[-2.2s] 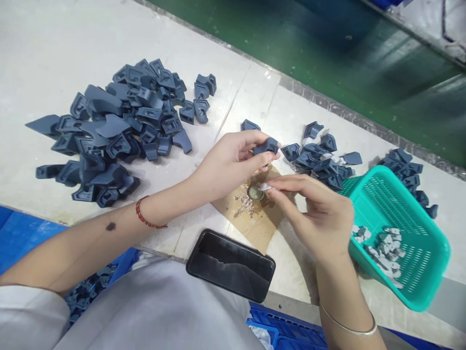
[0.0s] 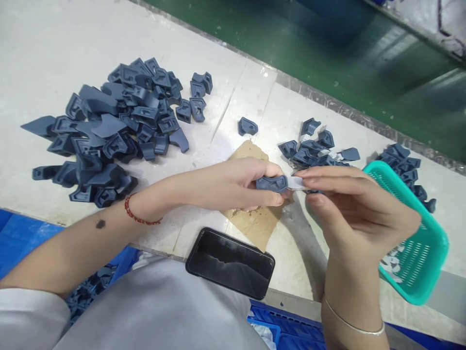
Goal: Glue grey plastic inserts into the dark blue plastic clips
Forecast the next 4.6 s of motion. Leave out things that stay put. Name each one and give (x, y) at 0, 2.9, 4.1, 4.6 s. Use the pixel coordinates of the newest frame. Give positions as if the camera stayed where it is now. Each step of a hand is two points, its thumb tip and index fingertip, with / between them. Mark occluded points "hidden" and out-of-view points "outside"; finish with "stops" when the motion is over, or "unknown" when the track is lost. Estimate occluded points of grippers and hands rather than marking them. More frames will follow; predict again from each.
dark blue plastic clip: (272, 183) (348, 169) (348, 169) hidden
dark blue plastic clip: hidden (271, 150) (265, 142) (267, 163)
grey plastic insert: hidden hidden (264, 188) (302, 179)
left hand: (289, 203)/(283, 205) (275, 163)/(279, 150) (270, 154)/(275, 149) (276, 150)/(272, 172)

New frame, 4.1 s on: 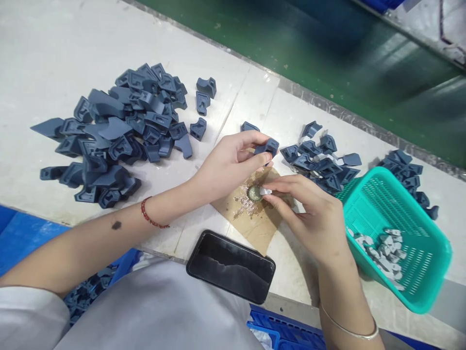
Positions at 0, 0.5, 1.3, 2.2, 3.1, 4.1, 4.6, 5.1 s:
dark blue plastic clip: (267, 147) (269, 168) (278, 186) (276, 191) (275, 193) (273, 185) (359, 157) hidden
grey plastic insert: (265, 192) (303, 185) (301, 186) (298, 189) (294, 192) (285, 186) (364, 172) hidden
left hand: (272, 159)/(277, 154) (278, 155)/(274, 177) (292, 177)/(269, 195) (293, 202)/(270, 209) (288, 199)/(271, 207) (283, 198)/(274, 190) (221, 120)/(233, 86) (215, 119)/(228, 110)
right hand: (266, 197)/(263, 193) (301, 189)/(308, 181) (297, 192)/(310, 183) (301, 192)/(289, 203) (295, 190)/(289, 212) (291, 190)/(290, 209) (372, 186)/(361, 202) (353, 214)/(356, 213)

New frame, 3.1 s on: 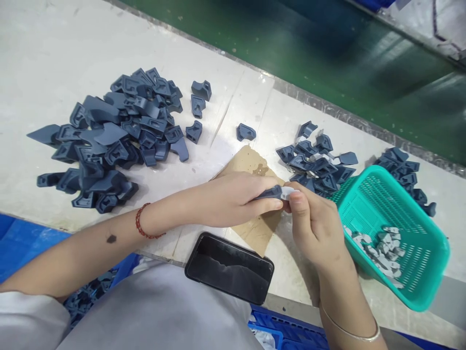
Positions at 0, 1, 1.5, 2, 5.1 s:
dark blue plastic clip: (270, 193) (268, 186) (353, 155) hidden hidden
grey plastic insert: (288, 193) (280, 187) (358, 170) hidden hidden
left hand: (282, 200)/(266, 208) (278, 198)/(270, 190) (215, 122)/(226, 88) (209, 121)/(222, 112) (272, 159)/(269, 140)
right hand: (289, 190)/(284, 212) (286, 190)/(286, 209) (366, 183)/(356, 200) (349, 211)/(353, 211) unknown

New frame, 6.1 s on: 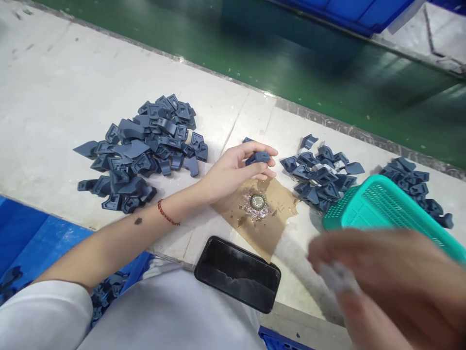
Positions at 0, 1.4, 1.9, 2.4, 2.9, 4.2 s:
dark blue plastic clip: (258, 157) (264, 168) (260, 163) (259, 167) (271, 183) (275, 202)
grey plastic insert: hidden (267, 204) (265, 203) (263, 207) (300, 196) (293, 202)
left hand: (269, 168)/(276, 157) (273, 171)/(272, 170) (273, 169)/(263, 171) (270, 171)/(262, 169) (282, 188)/(271, 189) (295, 206)/(266, 208)

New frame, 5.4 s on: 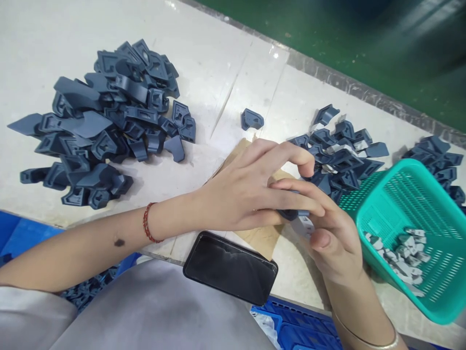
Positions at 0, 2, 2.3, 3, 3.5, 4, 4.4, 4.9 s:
dark blue plastic clip: (290, 213) (378, 173) stops
grey plastic insert: (304, 225) (354, 176) stops
dark blue plastic clip: hidden hidden hidden (218, 95) (261, 145) (270, 148) (266, 151) (270, 150)
grey plastic insert: hidden hidden hidden (385, 194) (304, 193) (299, 194) (289, 192) (274, 196)
left hand: (287, 204)/(312, 211) (210, 133)/(210, 120) (206, 132)/(216, 120) (222, 109)/(237, 88) (270, 159)/(282, 148) (278, 160)/(282, 144) (263, 162)/(280, 146) (270, 162)/(284, 147)
right hand: (310, 239)/(275, 184) (360, 226)/(380, 229) (360, 211)/(367, 211) (378, 191)/(399, 174) (307, 194)/(306, 181) (304, 187)/(295, 187) (287, 191)/(283, 186) (269, 198)/(265, 193)

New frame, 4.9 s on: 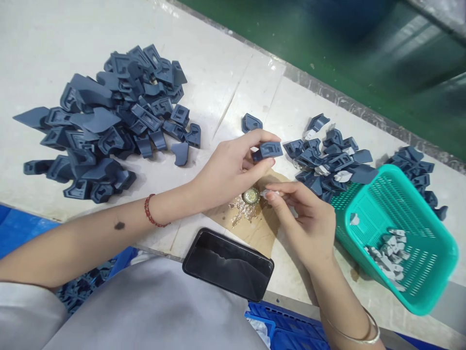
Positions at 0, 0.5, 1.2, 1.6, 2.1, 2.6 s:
dark blue plastic clip: (269, 151) (268, 149) (267, 151) (266, 152) (273, 172) (280, 186)
grey plastic insert: (272, 194) (258, 195) (259, 193) (262, 194) (303, 189) (301, 197)
left hand: (269, 162)/(282, 148) (271, 161)/(283, 151) (270, 160)/(282, 149) (273, 162)/(283, 153) (277, 183)/(279, 180) (281, 198)/(286, 193)
right hand: (267, 196)/(264, 192) (260, 198)/(257, 197) (261, 197)/(255, 196) (265, 196)/(259, 193) (311, 186)/(306, 181) (309, 196)/(311, 196)

